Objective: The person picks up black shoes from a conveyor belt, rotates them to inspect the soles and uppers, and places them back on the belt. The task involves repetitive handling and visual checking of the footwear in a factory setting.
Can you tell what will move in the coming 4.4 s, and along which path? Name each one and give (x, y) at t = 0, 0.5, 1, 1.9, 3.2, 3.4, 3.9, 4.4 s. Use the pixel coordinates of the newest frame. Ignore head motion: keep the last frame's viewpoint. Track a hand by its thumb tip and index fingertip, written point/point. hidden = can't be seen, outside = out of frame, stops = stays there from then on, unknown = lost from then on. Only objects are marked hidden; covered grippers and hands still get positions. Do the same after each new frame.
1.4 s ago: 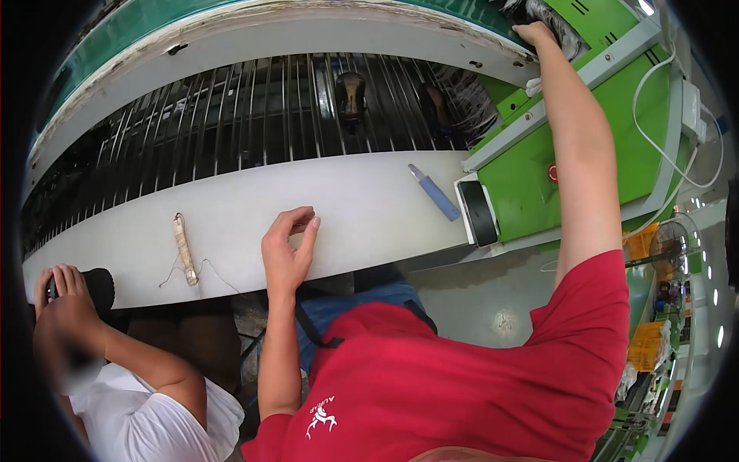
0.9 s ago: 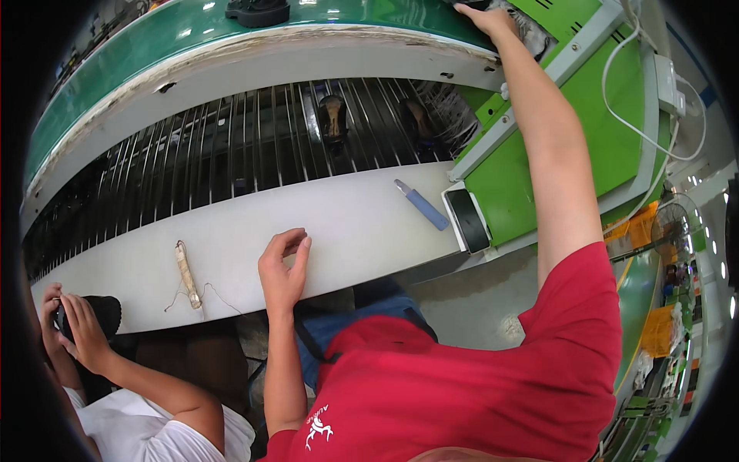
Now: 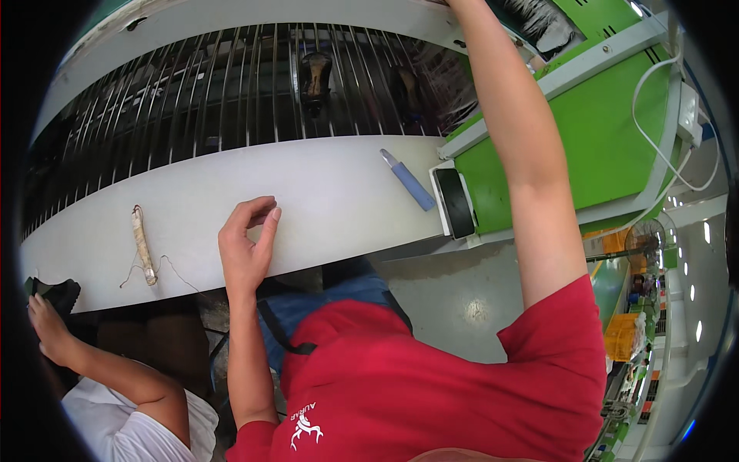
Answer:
left hand: (273, 211)/(269, 201) (275, 204)/(271, 195) (285, 204)/(280, 193) (281, 211)/(275, 200) (279, 210)/(273, 201) (275, 210)/(270, 202) (276, 209)/(271, 201) (320, 132)/(318, 126)

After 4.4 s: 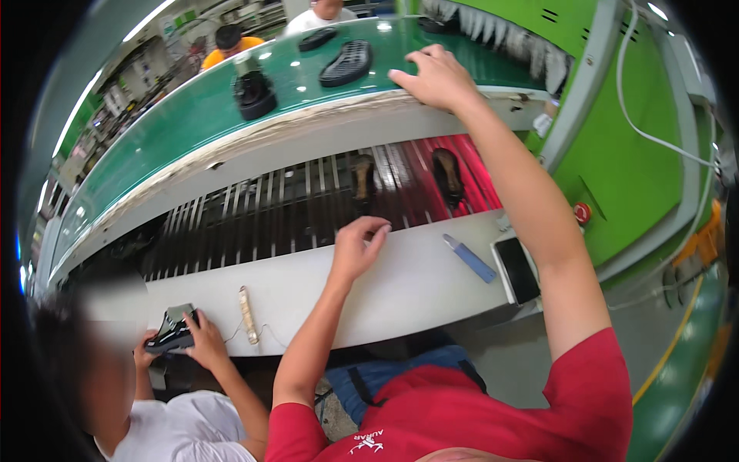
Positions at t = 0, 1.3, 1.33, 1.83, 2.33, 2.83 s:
black rubber shoe sole: hidden hidden hidden (440, 30) (421, 257) (362, 258)
left hand: (384, 230)/(383, 224) (388, 223)/(385, 221) (390, 223)/(388, 221) (373, 224)/(371, 222) (320, 207)/(331, 194) (340, 257)/(334, 237)
right hand: (393, 77)/(413, 57) (549, 63)/(557, 61) (552, 66)/(560, 64) (452, 24)/(465, 24) (380, 191)/(386, 142) (373, 260)/(380, 237)

